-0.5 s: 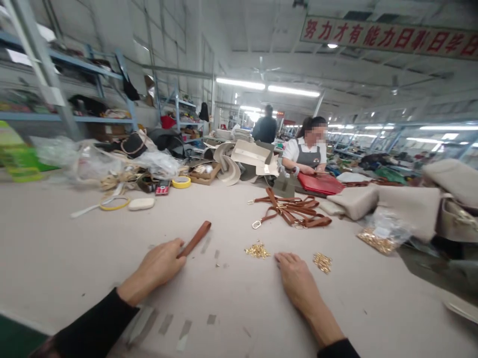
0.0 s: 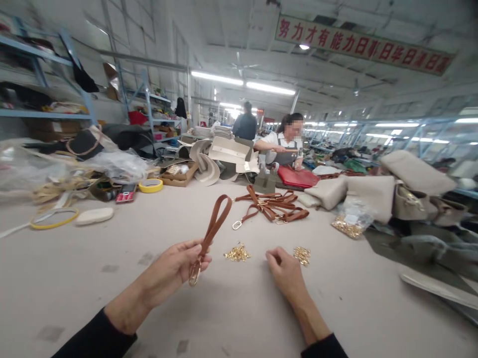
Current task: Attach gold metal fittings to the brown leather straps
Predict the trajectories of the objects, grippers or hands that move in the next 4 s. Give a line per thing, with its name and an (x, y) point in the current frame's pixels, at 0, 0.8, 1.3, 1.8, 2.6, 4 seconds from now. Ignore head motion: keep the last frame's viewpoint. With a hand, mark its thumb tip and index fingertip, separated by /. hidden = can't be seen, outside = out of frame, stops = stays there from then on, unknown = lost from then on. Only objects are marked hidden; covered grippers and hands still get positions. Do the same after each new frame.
brown leather loop strap with gold clasp: (210, 235) (255, 243) (260, 244) (260, 243) (249, 235) (255, 250)
left hand: (206, 251)/(209, 246) (254, 263)/(258, 256) (250, 265)/(259, 262) (250, 264)/(259, 262) (243, 250)/(246, 250) (244, 263)/(250, 265)
right hand: (268, 255)/(267, 260) (252, 260)/(251, 262) (252, 264)/(252, 265) (253, 263)/(255, 264) (297, 255)/(293, 251) (254, 264)/(252, 269)

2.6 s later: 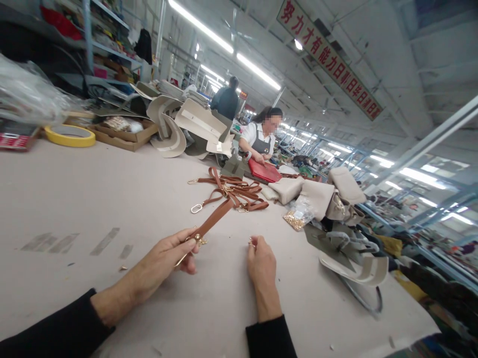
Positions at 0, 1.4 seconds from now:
brown leather loop strap with gold clasp: (210, 223) (213, 239)
left hand: (199, 239)/(203, 239) (197, 253)/(204, 255)
right hand: (252, 244)/(249, 239) (209, 255)/(206, 261)

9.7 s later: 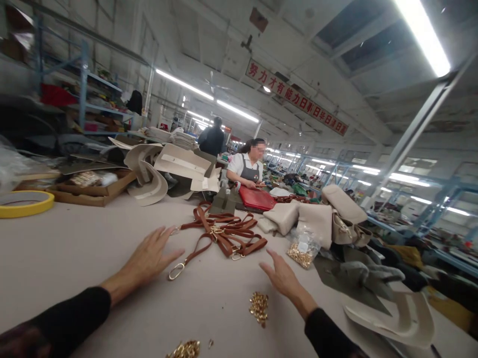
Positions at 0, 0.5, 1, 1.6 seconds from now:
bunch of brown leather straps with gold clasps: (223, 236) (218, 236) (212, 239) (120, 269)
left hand: (180, 250)/(174, 231) (214, 228)/(208, 218) (207, 251)/(205, 228) (84, 276)/(106, 257)
right hand: (263, 264)/(266, 251) (223, 219)/(228, 216) (218, 222)/(218, 225) (137, 237)/(139, 238)

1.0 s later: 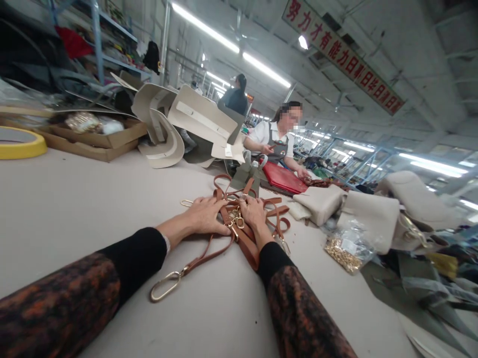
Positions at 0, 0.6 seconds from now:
bunch of brown leather straps with gold clasps: (235, 219) (118, 244)
left hand: (230, 233)/(228, 204) (61, 252)/(99, 227)
right hand: (243, 199)/(241, 202) (141, 204)/(145, 205)

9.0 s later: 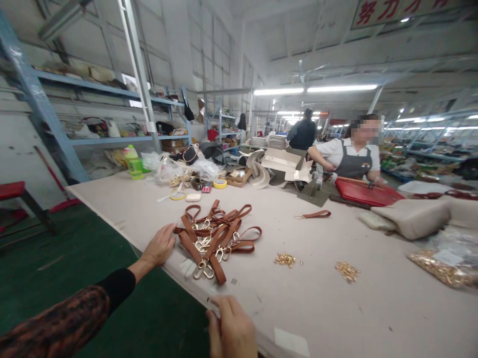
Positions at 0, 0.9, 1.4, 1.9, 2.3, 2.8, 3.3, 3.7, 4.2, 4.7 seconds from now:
brown leather loop strap with gold clasp: (242, 242) (240, 241) (243, 265) (269, 248) (272, 251) (269, 256) (270, 257) stops
left hand: (173, 237)/(177, 226) (171, 233)/(175, 226) (252, 241)/(257, 243) (281, 225)/(283, 223) (284, 236)/(287, 235) (284, 236)/(283, 237) (285, 239)/(286, 240) (285, 241)/(286, 240) (284, 241)/(287, 241) (286, 243)/(289, 244)
right hand: (214, 317)/(208, 303) (240, 238)/(238, 245) (229, 293)/(233, 290) (303, 260)/(296, 256) (300, 263)/(293, 259) (308, 264)/(301, 262) (298, 262)/(294, 262) (299, 259)/(295, 255) (306, 260)/(300, 260) (306, 264)/(302, 265)

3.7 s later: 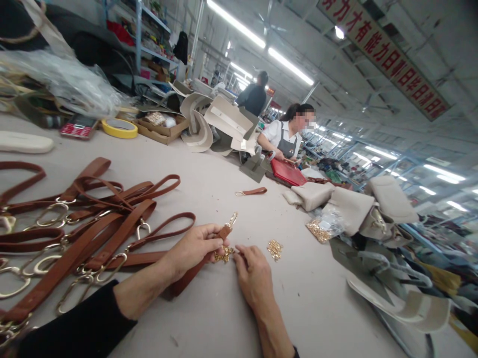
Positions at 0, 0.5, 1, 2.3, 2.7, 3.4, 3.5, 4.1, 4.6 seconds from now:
brown leather loop strap with gold clasp: (202, 259) (202, 259) (204, 259) (204, 264) (210, 270) (212, 276) stops
left hand: (229, 243)/(229, 239) (228, 244)/(230, 238) (229, 246)/(231, 242) (232, 250)/(234, 246) (234, 265)/(242, 262) (236, 270)/(245, 275) (236, 270)/(247, 273) (238, 263)/(244, 249) (242, 268)/(245, 262)
right hand: (239, 255)/(234, 249) (245, 253)/(238, 253) (245, 257)/(240, 260) (249, 271)/(241, 256) (239, 269)/(234, 265) (237, 267)/(237, 268) (238, 267)/(239, 269) (273, 256)/(275, 256) (279, 258)/(277, 254)

